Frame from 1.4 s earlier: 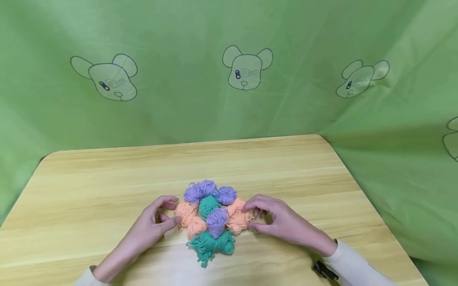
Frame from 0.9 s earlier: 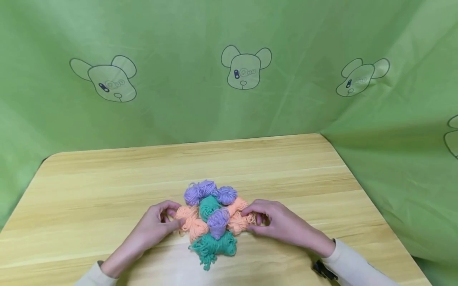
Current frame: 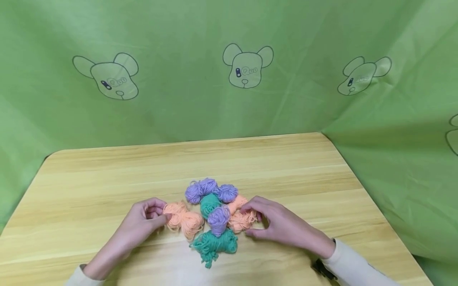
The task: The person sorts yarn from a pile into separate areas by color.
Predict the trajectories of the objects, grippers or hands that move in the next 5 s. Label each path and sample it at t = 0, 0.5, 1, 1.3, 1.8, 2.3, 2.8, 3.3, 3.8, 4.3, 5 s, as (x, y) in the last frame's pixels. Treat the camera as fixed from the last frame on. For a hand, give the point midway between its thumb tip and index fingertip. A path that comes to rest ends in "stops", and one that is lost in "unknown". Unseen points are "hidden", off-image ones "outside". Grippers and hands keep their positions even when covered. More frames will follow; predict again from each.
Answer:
peach yarn skein tied in the middle: (184, 219) (178, 208) (177, 194) (178, 187) (181, 172) (183, 159) (189, 153) (194, 149) (197, 148) stops
left hand: (183, 213) (177, 203) (174, 191) (176, 186) (179, 173) (183, 160) (189, 154) (195, 151) stops

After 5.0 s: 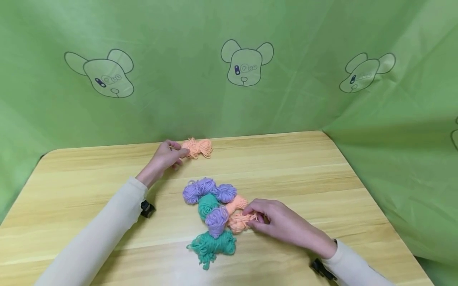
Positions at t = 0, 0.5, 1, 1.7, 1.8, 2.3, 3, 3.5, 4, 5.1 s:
small peach yarn ball: (240, 220) (240, 220) (241, 220) (241, 221) (241, 221) (241, 221) (247, 204) (240, 190) (234, 176) (229, 154)
left hand: (196, 149) (191, 150) (190, 156) (206, 190) (211, 199) (217, 212) (219, 212) (221, 210) stops
right hand: (256, 218) (256, 218) (256, 218) (258, 219) (258, 219) (258, 219) (265, 204) (258, 189) (251, 174) (245, 152)

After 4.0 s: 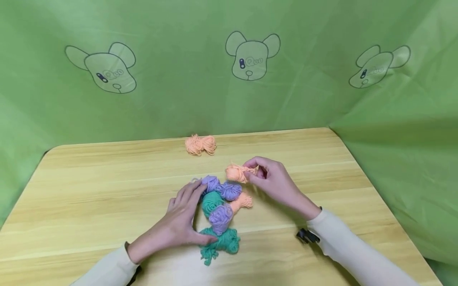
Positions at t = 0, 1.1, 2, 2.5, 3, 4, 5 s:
small peach yarn ball: (238, 174) (233, 151) (227, 142) (226, 140) stops
right hand: (256, 172) (249, 150) (244, 140) (243, 139) (241, 136) (251, 145) (254, 190)

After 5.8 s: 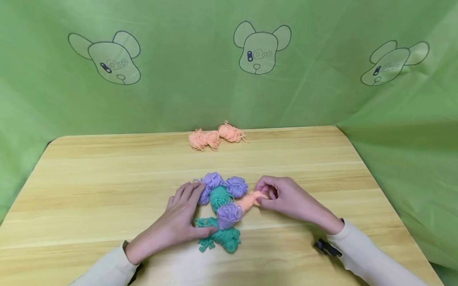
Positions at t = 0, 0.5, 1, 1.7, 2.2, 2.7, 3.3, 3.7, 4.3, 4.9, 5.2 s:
long thin peach yarn skein: (250, 200) (252, 193) (252, 176) (241, 157) (232, 147) stops
left hand: (222, 204) (223, 203) (223, 203) (223, 204) (223, 204) (223, 203) (216, 194) (211, 190) (211, 193) (214, 193) (211, 196)
right hand: (268, 197) (278, 185) (278, 172) (267, 154) (259, 147) (259, 143) (264, 138) (266, 145) (262, 169) (250, 187) (247, 186)

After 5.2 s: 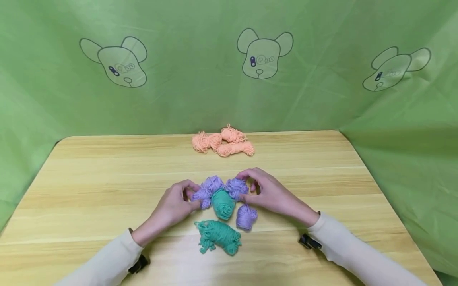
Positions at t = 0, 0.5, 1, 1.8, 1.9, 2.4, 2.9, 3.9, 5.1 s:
purple yarn skein tied in the middle: (208, 191) (199, 192) (186, 189) (158, 189) (152, 190) (130, 192) (111, 200) (97, 208) (101, 208)
small purple yarn ball: (237, 188) (237, 191) (237, 191) (237, 191) (237, 191) (237, 191) (238, 191) (237, 191) (232, 178)
left hand: (213, 198) (202, 199) (189, 197) (162, 198) (156, 198) (136, 202) (117, 208) (105, 217) (116, 203)
right hand: (249, 188) (248, 192) (250, 191) (251, 192) (251, 192) (251, 193) (251, 193) (253, 192) (250, 177)

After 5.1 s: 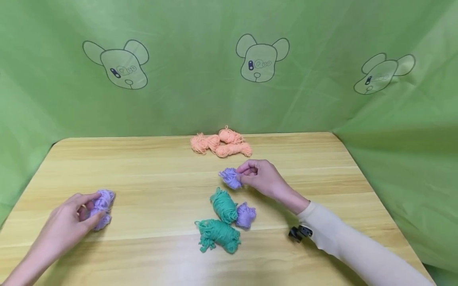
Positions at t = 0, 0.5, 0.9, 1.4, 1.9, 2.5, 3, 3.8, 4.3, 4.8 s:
small purple yarn ball: (231, 178) (199, 184) (171, 190) (148, 199) (130, 211) (120, 212) stops
right hand: (248, 177) (218, 181) (190, 188) (167, 197) (151, 205) (141, 209) (140, 206) (154, 200) (184, 200) (212, 195)

